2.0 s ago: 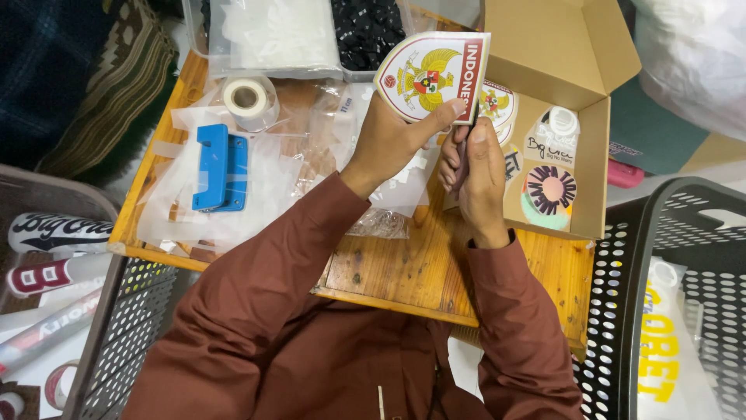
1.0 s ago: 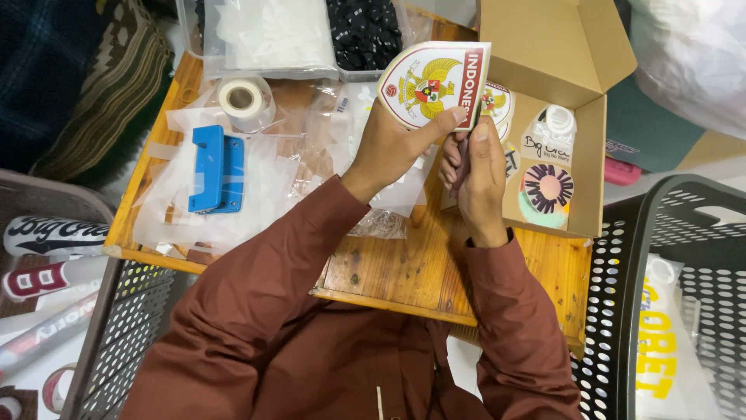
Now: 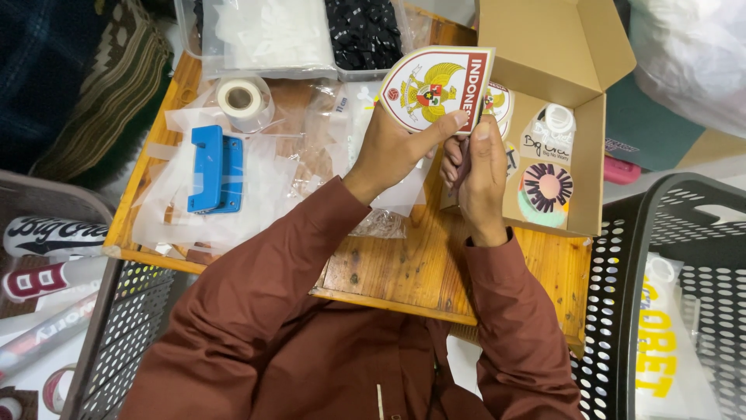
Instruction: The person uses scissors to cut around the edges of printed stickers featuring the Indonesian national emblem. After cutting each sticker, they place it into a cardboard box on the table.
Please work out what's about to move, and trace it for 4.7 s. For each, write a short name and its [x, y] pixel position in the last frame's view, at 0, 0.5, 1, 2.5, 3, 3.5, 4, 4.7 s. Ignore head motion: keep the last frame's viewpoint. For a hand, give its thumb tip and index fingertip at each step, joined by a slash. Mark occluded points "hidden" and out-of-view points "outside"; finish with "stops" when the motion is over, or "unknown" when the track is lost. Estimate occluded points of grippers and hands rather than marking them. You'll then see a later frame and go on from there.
Indonesia shield emblem sticker: [436, 92] [440, 97] [442, 98] [445, 110] [448, 116] [451, 119] stops
small pink-handled snip scissors: [471, 140] [476, 141] [476, 141] [484, 141] [490, 133] [494, 132] [497, 128] [497, 126]
left hand: [472, 113]/[461, 106] [473, 122]/[463, 97] [473, 127]/[464, 96] [474, 114]/[461, 104] [477, 129]/[466, 107] [476, 129]/[468, 110] [481, 135]/[472, 111] [480, 138]/[473, 112]
right hand: [485, 126]/[458, 131] [491, 129]/[461, 131] [490, 129]/[462, 128] [501, 127]/[467, 123] [506, 126]/[469, 116] [514, 128]/[474, 115] [513, 128]/[476, 119] [513, 128]/[477, 122]

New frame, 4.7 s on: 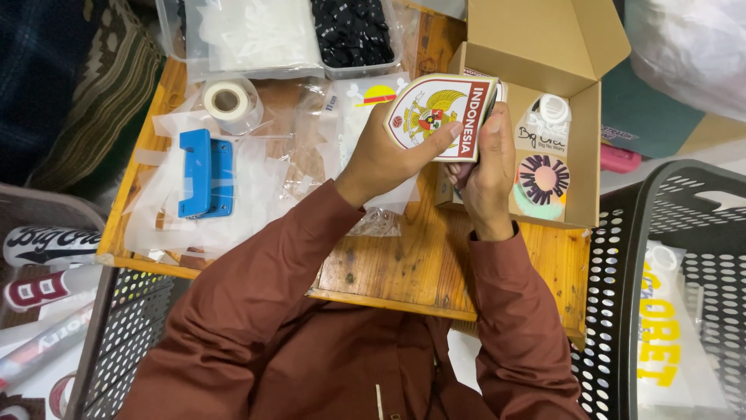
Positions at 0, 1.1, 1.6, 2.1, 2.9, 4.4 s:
Indonesia shield emblem sticker: [441, 117] [442, 122] [444, 126] [447, 130] [446, 130] [424, 93]
small pink-handled snip scissors: [486, 119] [491, 113] [495, 111] [499, 107] [500, 107] [492, 118]
left hand: [468, 132]/[460, 105] [470, 138]/[463, 109] [472, 138]/[463, 115] [475, 139]/[467, 120] [472, 141]/[462, 118] [441, 111]/[436, 88]
right hand: [502, 120]/[466, 115] [506, 116]/[469, 114] [509, 114]/[472, 111] [514, 116]/[478, 117] [514, 112]/[477, 118] [457, 117]/[464, 127]

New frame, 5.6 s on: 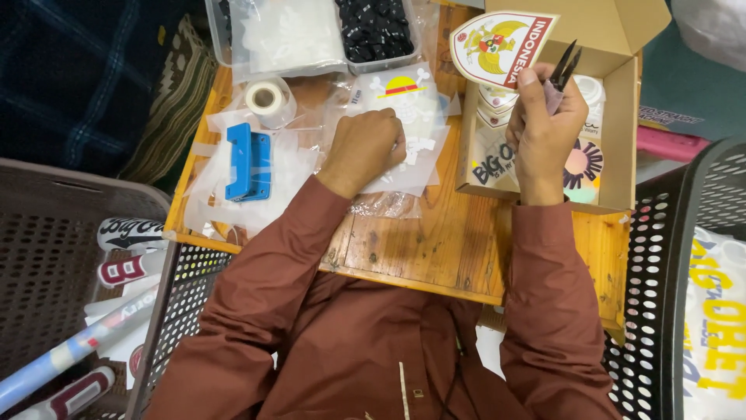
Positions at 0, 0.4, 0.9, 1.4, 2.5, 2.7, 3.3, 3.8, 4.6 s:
Indonesia shield emblem sticker: [501, 48] [496, 49] [484, 51] [484, 55] [465, 61] [458, 64] [458, 67] [527, 39] [497, 90]
small pink-handled snip scissors: [558, 79] [556, 80] [543, 82] [541, 86] [528, 88] [521, 87] [518, 87] [597, 65] [547, 39]
left hand: [392, 139]/[387, 148] [369, 123]/[371, 127] [176, 182]/[185, 182] [219, 171]/[226, 168] [434, 66]/[440, 27] [386, 35]/[425, 36] [418, 68]/[417, 27] [435, 80]/[441, 68] [445, 99]/[450, 96]
right hand: [526, 71]/[526, 81] [522, 73]/[525, 83] [510, 74]/[512, 88] [508, 79]/[511, 90] [495, 85]/[498, 88] [489, 85]/[493, 90] [487, 85]/[489, 91] [568, 59]/[605, 26] [536, 44]/[549, 48]

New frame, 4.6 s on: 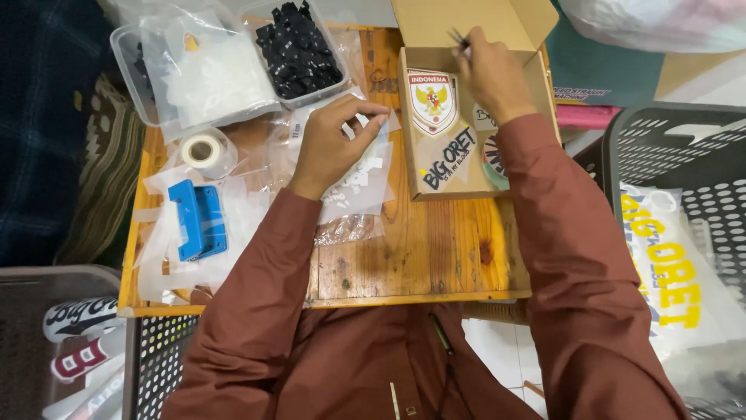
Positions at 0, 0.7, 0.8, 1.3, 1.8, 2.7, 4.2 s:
small pink-handled snip scissors: [464, 45] [453, 79] [455, 73] [476, 69] [467, 82] [469, 73] [475, 73]
left hand: [383, 118]/[387, 114] [384, 119]/[387, 116] [384, 119]/[388, 117] [383, 120]/[387, 117] [383, 119]/[387, 117] [382, 121]/[387, 118] [448, 113]/[449, 102]
right hand: [456, 51]/[468, 53] [427, 128]/[459, 95] [427, 109]/[460, 90] [460, 79]/[479, 83] [447, 134]/[465, 98] [449, 87]/[465, 85] [462, 87]/[472, 87]

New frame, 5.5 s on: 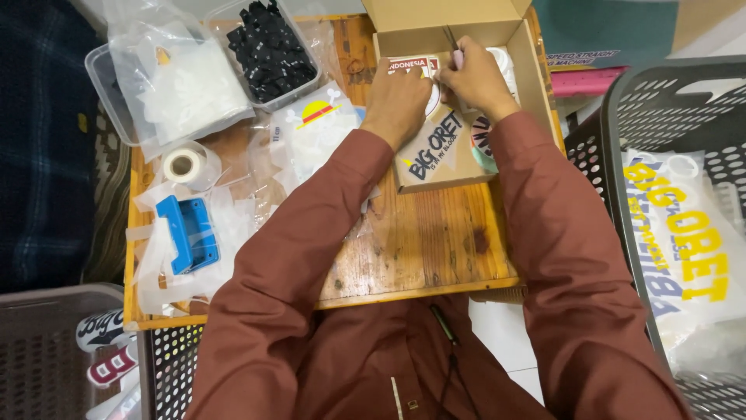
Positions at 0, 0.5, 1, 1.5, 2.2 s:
small pink-handled snip scissors: [457, 52] [469, 50] [465, 48] [467, 48] [461, 101]
left hand: [420, 97]/[421, 97] [420, 95]/[418, 103] [434, 119]/[424, 92] [435, 115]/[427, 92] [418, 151]/[417, 139]
right hand: [445, 72]/[457, 66] [459, 68]/[467, 62] [455, 65]/[459, 58] [457, 62]/[459, 57] [465, 118]/[460, 107]

